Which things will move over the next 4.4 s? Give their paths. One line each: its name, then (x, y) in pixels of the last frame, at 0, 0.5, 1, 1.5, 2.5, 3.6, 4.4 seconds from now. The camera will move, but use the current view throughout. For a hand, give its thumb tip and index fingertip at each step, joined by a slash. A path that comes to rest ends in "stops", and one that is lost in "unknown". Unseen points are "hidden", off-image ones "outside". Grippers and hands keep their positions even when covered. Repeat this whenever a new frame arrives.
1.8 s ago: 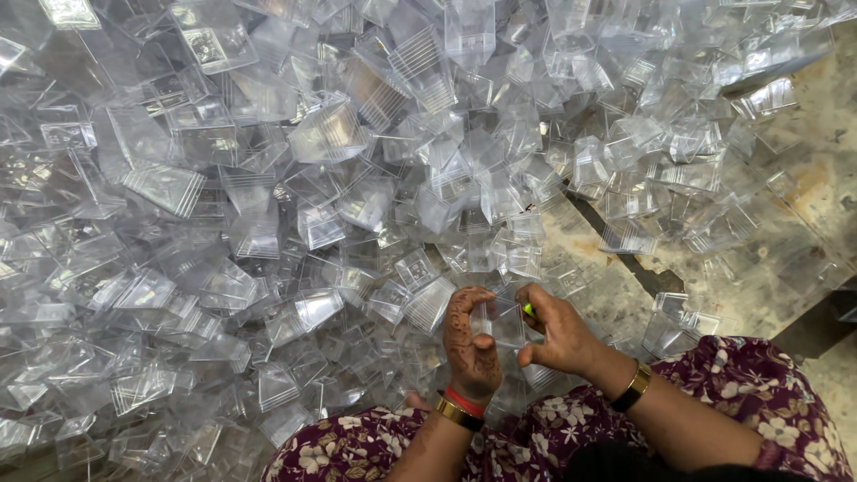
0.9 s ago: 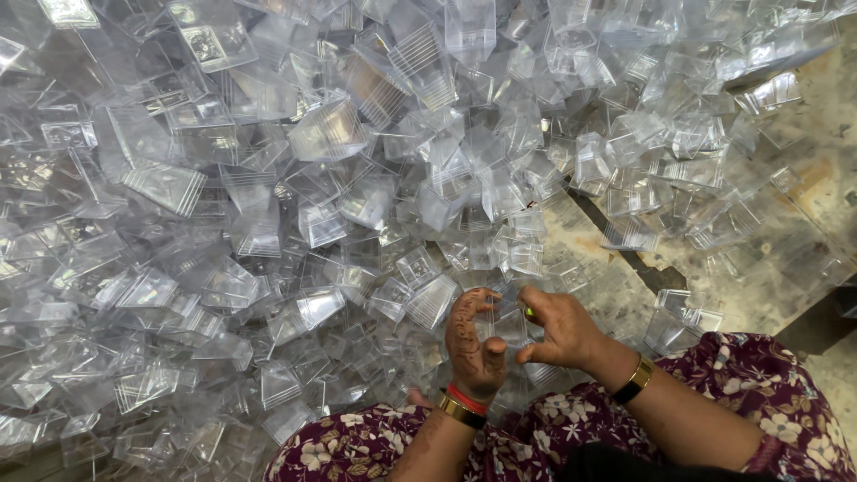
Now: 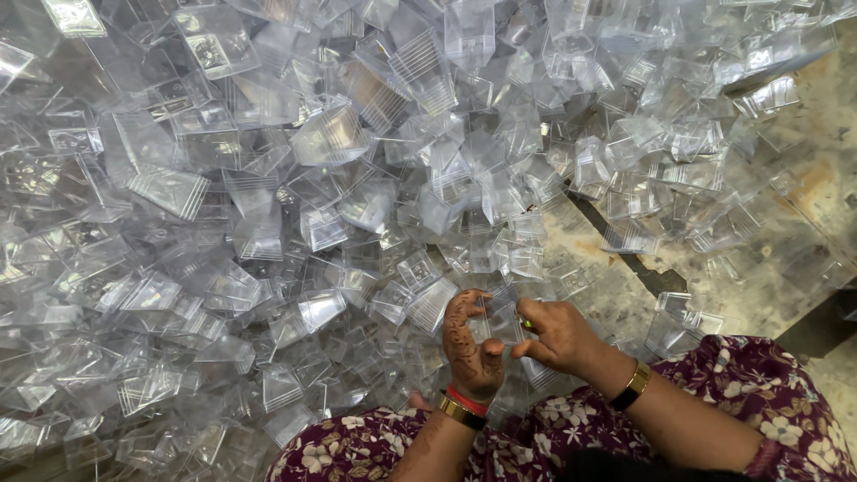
yellow-green utility knife: (528, 324) (530, 345) (528, 314) (530, 319) (527, 328) (527, 329) (561, 269)
clear square plastic cup: (499, 321) (495, 317) (504, 326) (505, 328) (498, 320) (493, 307) (469, 300)
left hand: (502, 348)/(476, 301) (471, 325)/(474, 290) (473, 286)/(499, 292) (482, 291)/(502, 292) (470, 291)/(494, 282) (502, 323)/(476, 287) (445, 283)/(452, 274)
right hand: (510, 352)/(524, 318) (511, 355)/(527, 338) (523, 362)/(526, 313) (522, 363)/(526, 314) (511, 341)/(522, 323) (508, 340)/(529, 329) (539, 268)/(547, 250)

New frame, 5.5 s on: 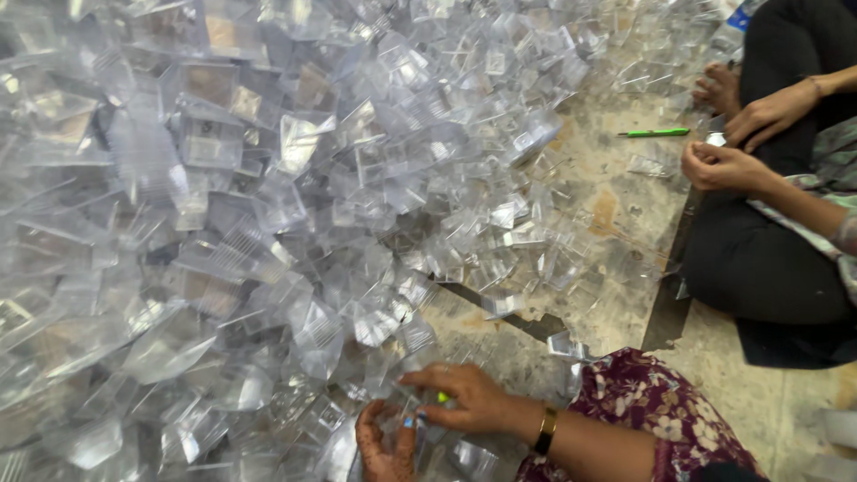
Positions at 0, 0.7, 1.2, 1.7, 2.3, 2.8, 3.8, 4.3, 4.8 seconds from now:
yellow-green utility knife: (443, 398) (476, 357) (493, 364) (493, 367) (476, 351) (485, 352) (461, 362) (539, 281) (501, 302)
clear square plastic cup: (396, 412) (413, 390) (413, 399) (414, 399) (417, 400) (438, 396) (424, 402) (338, 428) (341, 421)
left hand: (411, 416)/(377, 394) (426, 404)/(402, 383) (407, 400)/(388, 386) (412, 403)/(393, 386) (413, 403)/(396, 387) (450, 403)/(422, 380) (424, 403)/(399, 380) (350, 427)/(310, 411) (358, 412)/(306, 406)
right hand: (425, 416)/(402, 381) (451, 361)/(441, 356) (462, 387)/(447, 373) (469, 396)/(457, 391) (455, 365)/(451, 361) (458, 363)/(451, 365) (453, 370)/(442, 352) (521, 266)/(519, 253) (484, 303)/(477, 288)

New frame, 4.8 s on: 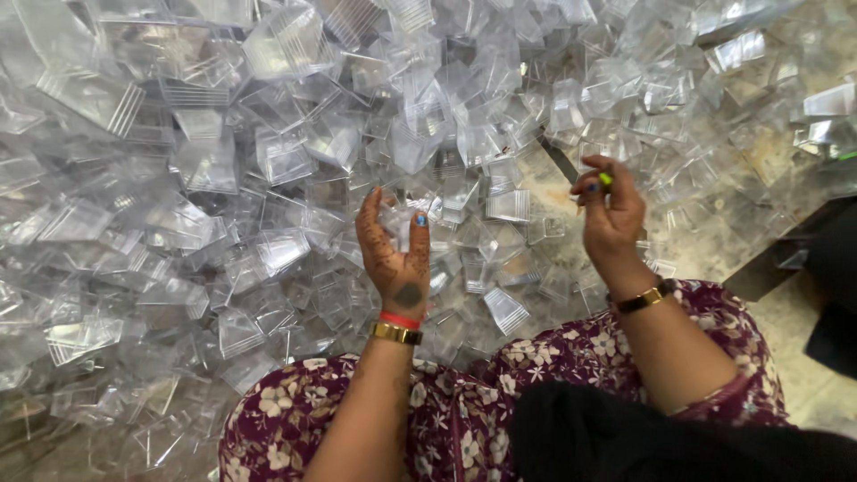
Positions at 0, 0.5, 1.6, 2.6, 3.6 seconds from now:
yellow-green utility knife: (605, 181) (554, 192) (558, 234) (567, 234) (531, 276)
clear square plastic cup: hidden hidden (494, 233) (487, 241) (452, 211)
left hand: (420, 217)/(375, 190) (448, 215)/(421, 175) (499, 243)/(488, 201) (482, 235)/(479, 196) (434, 211)/(435, 182)
right hand: (587, 173)/(585, 156) (530, 179)/(535, 169) (533, 226)/(528, 224) (546, 214)/(538, 213) (494, 280)/(493, 273)

